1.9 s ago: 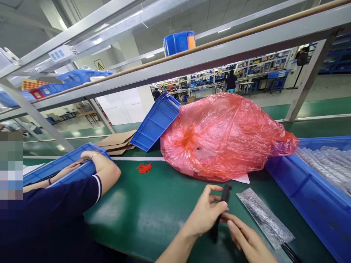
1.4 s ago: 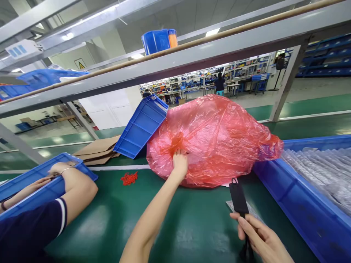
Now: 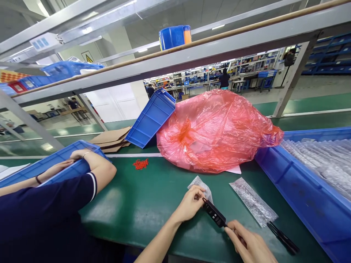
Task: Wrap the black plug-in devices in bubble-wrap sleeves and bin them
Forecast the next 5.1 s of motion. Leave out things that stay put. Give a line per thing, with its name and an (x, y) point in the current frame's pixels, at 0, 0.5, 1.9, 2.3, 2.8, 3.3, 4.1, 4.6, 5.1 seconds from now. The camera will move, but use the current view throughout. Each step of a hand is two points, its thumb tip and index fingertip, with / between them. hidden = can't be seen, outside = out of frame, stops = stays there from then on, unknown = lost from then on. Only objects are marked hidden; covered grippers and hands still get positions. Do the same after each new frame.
bubble-wrap sleeve: (201, 189) (200, 191) (247, 181) stops
left hand: (204, 199)/(203, 200) (208, 202)/(208, 206) (304, 139)/(292, 145) (299, 136)/(285, 143) (306, 144)/(299, 149) (313, 151)/(298, 153) (332, 149)/(326, 152) (348, 152)/(338, 154) outside
right hand: (225, 228)/(230, 239) (231, 219)/(228, 210) outside outside outside unknown

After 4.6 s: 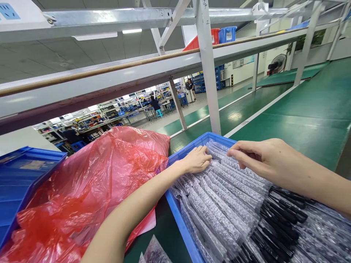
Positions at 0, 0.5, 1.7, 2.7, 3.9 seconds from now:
left hand: (209, 161)/(209, 162) (221, 152)/(222, 149) (205, 226)/(210, 202) (228, 209)/(225, 193) (247, 199)/(230, 195)
right hand: (228, 151)/(232, 161) (230, 149)/(236, 160) (235, 145)/(240, 154) (238, 140)/(239, 149) (244, 134)/(244, 145)

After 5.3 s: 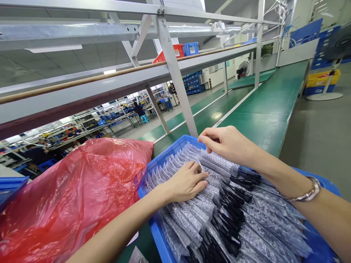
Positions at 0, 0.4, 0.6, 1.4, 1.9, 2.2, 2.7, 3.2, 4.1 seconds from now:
left hand: (208, 183)/(209, 180) (212, 177)/(209, 178) (215, 174)/(214, 168) outside outside outside outside outside outside
right hand: (200, 137)/(202, 146) (201, 137)/(203, 146) (201, 137)/(202, 145) (202, 142)/(202, 148) (204, 144)/(203, 149) (203, 144)/(203, 149) (203, 143)/(202, 148) (203, 141)/(203, 147) (207, 136)/(205, 142)

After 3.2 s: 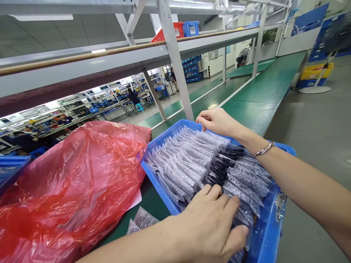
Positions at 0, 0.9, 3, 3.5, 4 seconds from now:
black plug-in device in bubble-wrap sleeve: (145, 218) (145, 218) (145, 218) (143, 241) (153, 157)
black plug-in device: hidden hidden outside outside (62, 225)
bubble-wrap sleeve: (133, 227) (133, 227) (133, 227) outside hidden
left hand: (247, 233)/(233, 211) (248, 207)/(237, 201) (135, 261)/(145, 236) outside (53, 231)/(67, 223)

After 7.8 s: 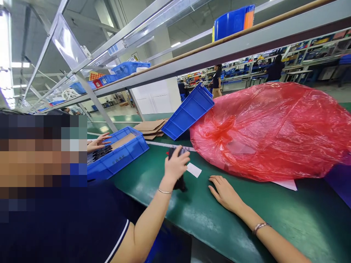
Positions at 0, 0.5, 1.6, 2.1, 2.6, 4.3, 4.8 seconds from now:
black plug-in device: hidden hidden hidden hidden hidden (295, 243) (297, 254)
bubble-wrap sleeve: hidden hidden hidden hidden hidden (257, 219) (277, 231)
left hand: (173, 153)/(182, 146) (206, 171)/(209, 179) (203, 175)/(210, 177) (197, 173)/(206, 180) (212, 194)/(212, 198) (202, 178)/(202, 180) outside
right hand: (210, 186)/(209, 181) (216, 183)/(216, 180) (265, 249)/(258, 233) unknown

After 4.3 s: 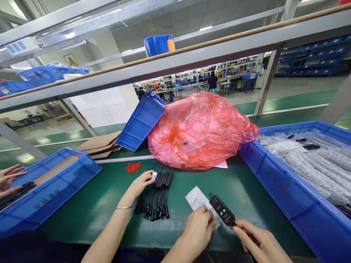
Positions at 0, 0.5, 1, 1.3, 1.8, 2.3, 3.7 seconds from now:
black plug-in device: (223, 211) (228, 219) (231, 192) stops
bubble-wrap sleeve: (201, 205) (216, 207) (229, 188) stops
bubble-wrap sleeve: hidden hidden hidden hidden hidden (198, 195) (190, 199)
left hand: (159, 186)/(159, 188) (225, 231)/(227, 228) (163, 193)/(163, 193) (200, 196)/(201, 203) (190, 147)/(191, 147) (183, 197)/(191, 194) (200, 209)/(199, 209)
right hand: (231, 227)/(233, 238) (227, 224)/(225, 211) (231, 200)/(231, 194) (200, 194)/(199, 208) unknown

